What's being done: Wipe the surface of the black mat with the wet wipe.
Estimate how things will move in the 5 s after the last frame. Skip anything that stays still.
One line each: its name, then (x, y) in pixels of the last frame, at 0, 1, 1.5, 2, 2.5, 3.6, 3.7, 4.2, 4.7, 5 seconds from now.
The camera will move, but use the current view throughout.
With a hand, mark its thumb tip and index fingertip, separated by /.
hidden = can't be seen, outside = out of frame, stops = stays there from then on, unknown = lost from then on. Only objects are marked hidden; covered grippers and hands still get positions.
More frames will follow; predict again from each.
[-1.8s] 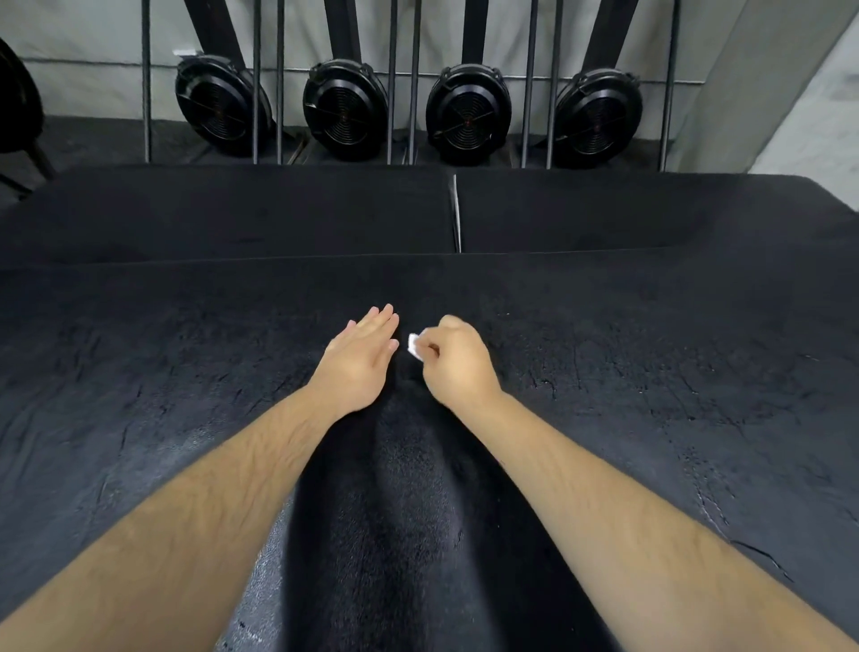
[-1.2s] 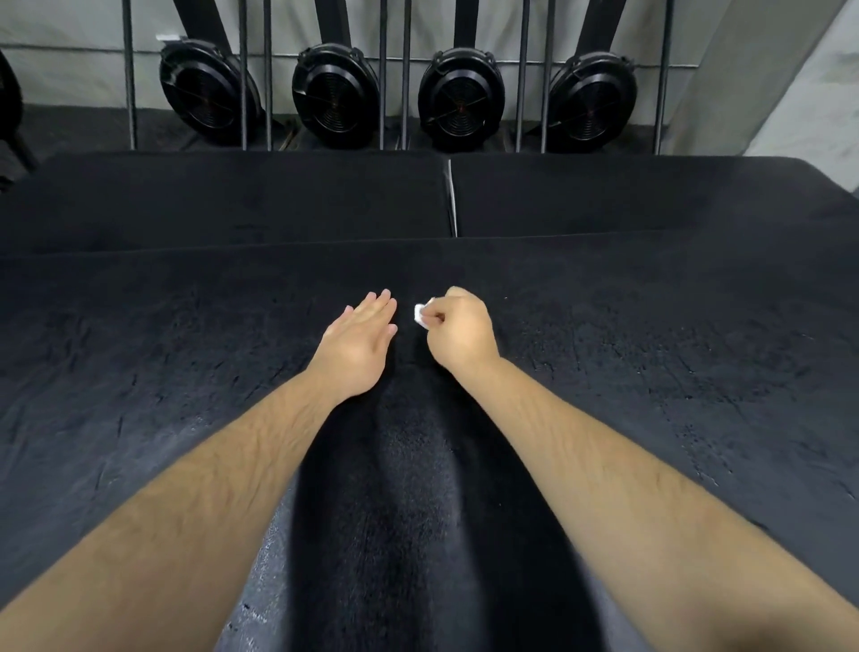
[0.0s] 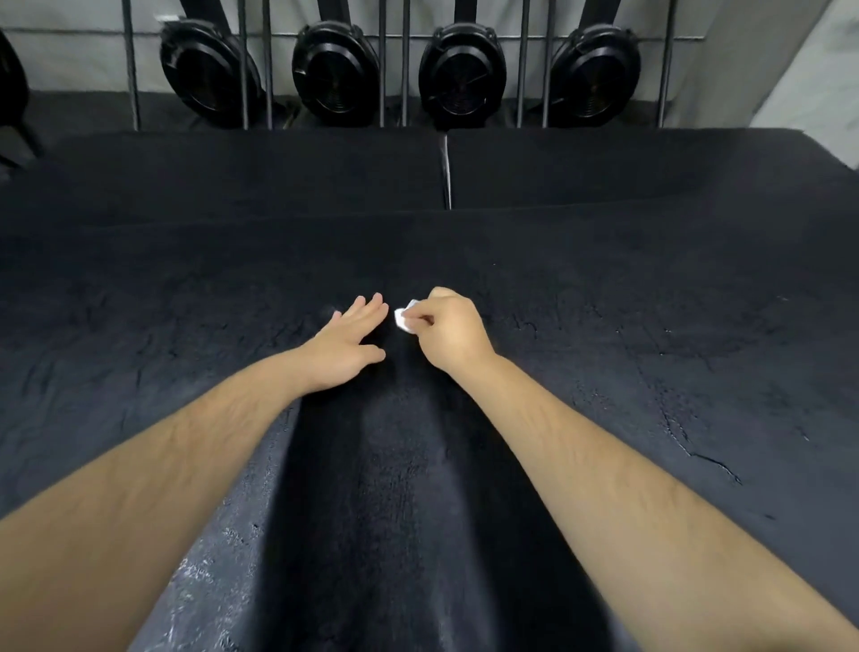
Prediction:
white wet wipe: (404, 317) (414, 344) (398, 384) (425, 380) (421, 374) (403, 436) (403, 447) (420, 432) (418, 467) (432, 482)
left hand: (378, 352)/(386, 303) (372, 363)/(390, 307) (374, 411)/(388, 351) (376, 414)/(393, 353) (371, 412)/(391, 350) (381, 455)/(403, 401) (382, 463)/(396, 410) (381, 470)/(396, 417) (390, 555)/(399, 484) (390, 563)/(395, 491)
right hand: (414, 322)/(418, 337) (430, 346)/(424, 363) (432, 402)/(421, 411) (464, 417)/(434, 408) (464, 400)/(437, 400) (415, 436)/(409, 456) (420, 453)/(418, 473) (433, 425)/(427, 456) (437, 465)/(433, 499) (444, 472)/(462, 493)

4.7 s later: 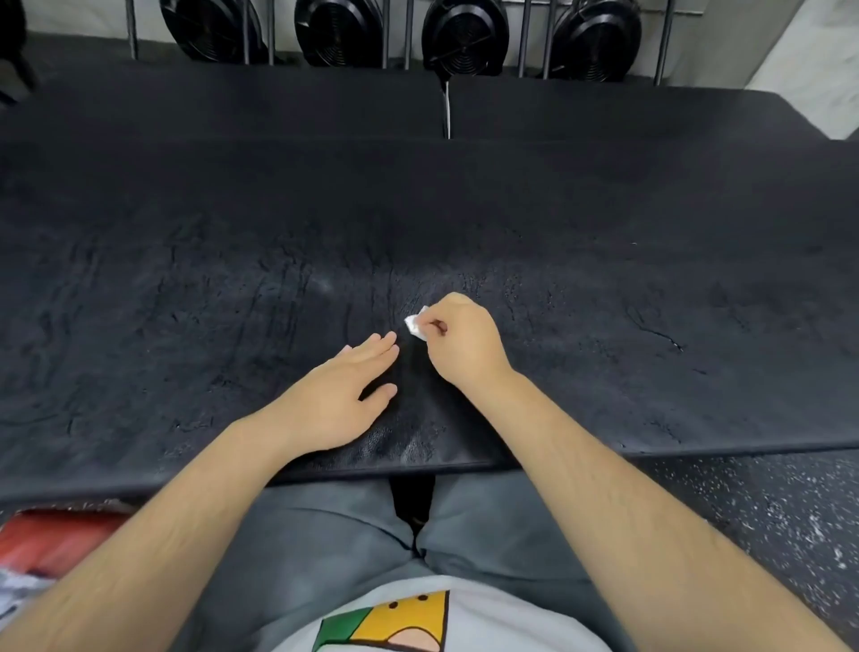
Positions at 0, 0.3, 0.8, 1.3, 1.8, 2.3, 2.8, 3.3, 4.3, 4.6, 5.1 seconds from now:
white wet wipe: (415, 324) (425, 336) (408, 416) (451, 431) (409, 456) (461, 437) (489, 381) (456, 373) (466, 307) (472, 299) (454, 299)
left hand: (390, 382)/(398, 334) (390, 387)/(395, 339) (387, 405)/(390, 354) (384, 404)/(391, 355) (384, 403)/(389, 353) (384, 405)/(391, 355) (416, 402)/(443, 365) (435, 396)/(445, 380) (437, 341)/(427, 284) stops
right hand: (430, 324)/(426, 349) (436, 327)/(450, 347) (416, 415)/(428, 442) (465, 427)/(477, 445) (428, 458)/(422, 470) (485, 448)/(463, 459) (520, 403)/(506, 408) (477, 391)/(460, 398) (483, 314)/(472, 326) (490, 310)/(482, 322) (465, 306)/(461, 324)

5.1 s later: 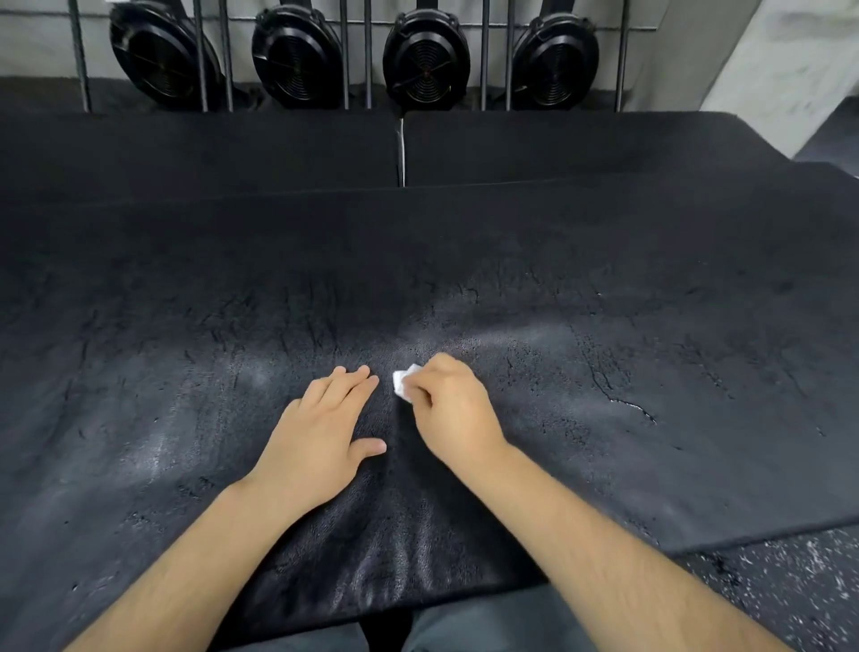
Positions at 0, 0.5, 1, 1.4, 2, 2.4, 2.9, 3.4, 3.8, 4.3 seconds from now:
white wet wipe: (404, 382) (433, 318) (414, 301) (412, 275) (396, 288) (400, 262) (402, 283) (392, 215) (375, 202) (422, 292)
left hand: (388, 439)/(373, 370) (419, 391)/(377, 308) (421, 391)/(381, 308) (407, 333)/(381, 272) (404, 332)/(383, 271) (405, 337)/(385, 256) stops
right hand: (417, 387)/(413, 410) (456, 331)/(456, 341) (428, 303)/(426, 324) (424, 272)/(428, 295) (412, 293)/(411, 307) (411, 263)/(414, 280) (415, 282)/(412, 296) (407, 216)/(400, 224) (391, 203)/(380, 206) (442, 294)/(433, 299)

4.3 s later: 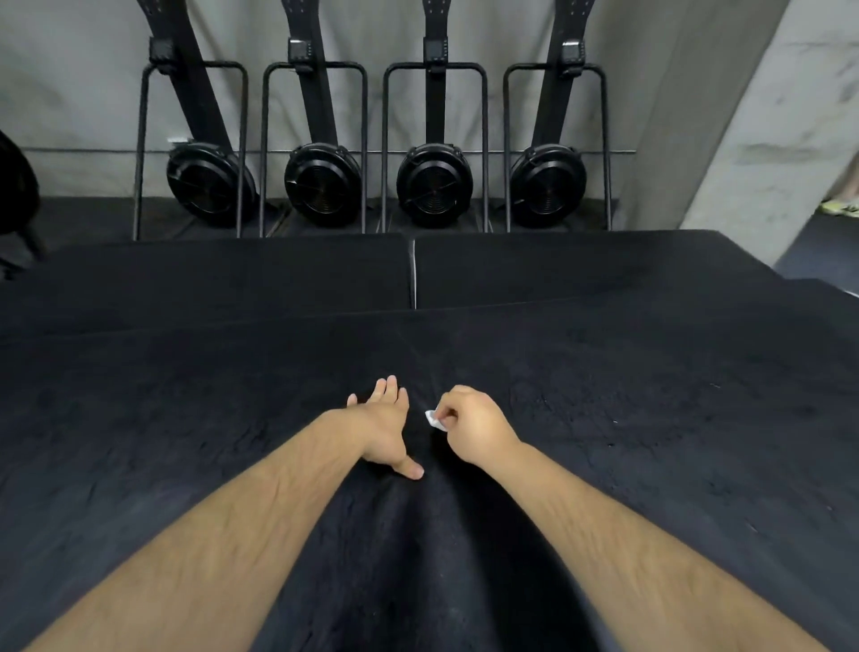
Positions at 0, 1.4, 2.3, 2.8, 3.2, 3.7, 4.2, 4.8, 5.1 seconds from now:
white wet wipe: (435, 419) (444, 431) (443, 448) (456, 467) (445, 442) outside (463, 642) outside outside
left hand: (419, 475)/(401, 384) (433, 503)/(425, 408) (434, 500)/(426, 415) (436, 573)/(442, 463) (431, 564)/(435, 452) (437, 605)/(454, 534) outside/(417, 631) outside outside
right hand: (455, 421)/(446, 427) (459, 434)/(465, 444) (451, 442)/(467, 457) (478, 467)/(479, 481) (457, 433)/(472, 453) outside outside outside outside

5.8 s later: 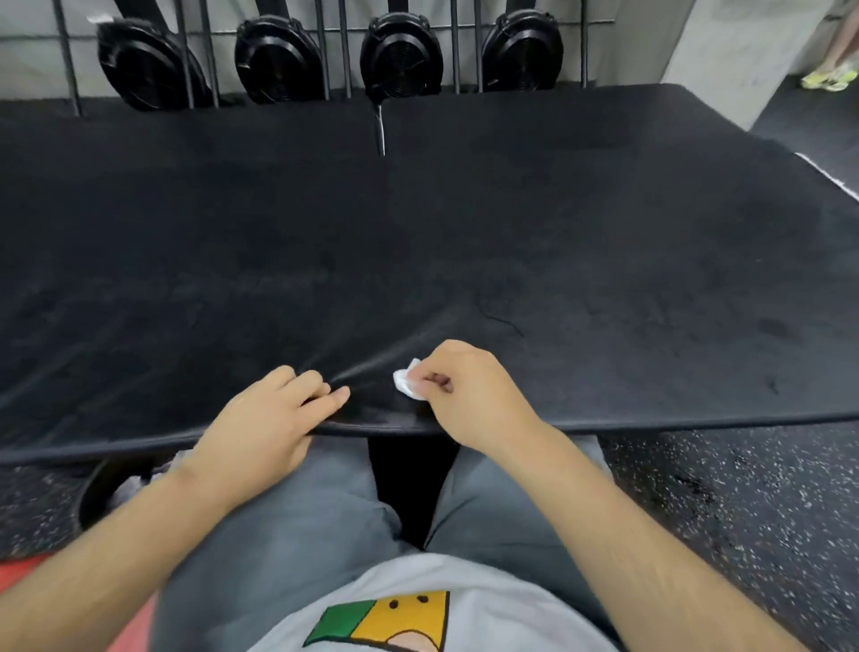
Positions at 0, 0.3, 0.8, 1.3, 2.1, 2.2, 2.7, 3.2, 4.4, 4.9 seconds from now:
white wet wipe: (407, 380) (371, 433) (395, 388) (393, 379) (412, 335) (392, 353) (398, 317) (376, 312) (385, 258) (368, 264)
large black mat: (322, 259) (300, 277) stops
left hand: (289, 443)/(332, 394) (346, 460)/(341, 417) (360, 401)/(363, 409) (371, 361)/(380, 353) (373, 363)/(379, 345) (373, 361)/(378, 345) (375, 364)/(380, 347) (374, 366)/(379, 345) (369, 277)/(352, 253) (369, 280)/(355, 253)
right hand: (436, 391)/(444, 398) (378, 430)/(376, 447) (410, 394)/(406, 408) (414, 390)/(401, 397) (434, 347)/(412, 346) (413, 364)/(390, 364) (424, 329)/(405, 330) (407, 324)/(386, 323) (403, 260)/(389, 269) (386, 270)/(375, 281)

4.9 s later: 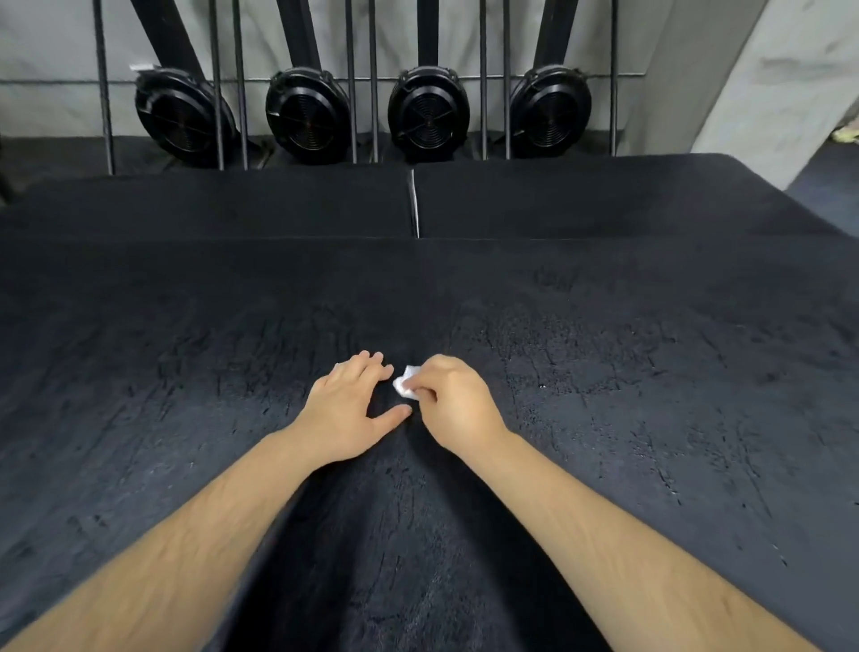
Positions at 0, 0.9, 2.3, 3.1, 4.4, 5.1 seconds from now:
white wet wipe: (405, 383) (420, 345) (436, 281) (414, 257) (462, 275) (465, 268)
left hand: (407, 405)/(389, 363) (434, 386)/(415, 327) (435, 347)/(422, 274) (433, 350)/(418, 274) (468, 362)/(442, 287) (467, 360)/(441, 286)
right hand: (427, 391)/(413, 404) (434, 350)/(424, 356) (452, 283)/(446, 294) (436, 267)/(430, 270) (484, 285)/(481, 288) (491, 281)/(483, 281)

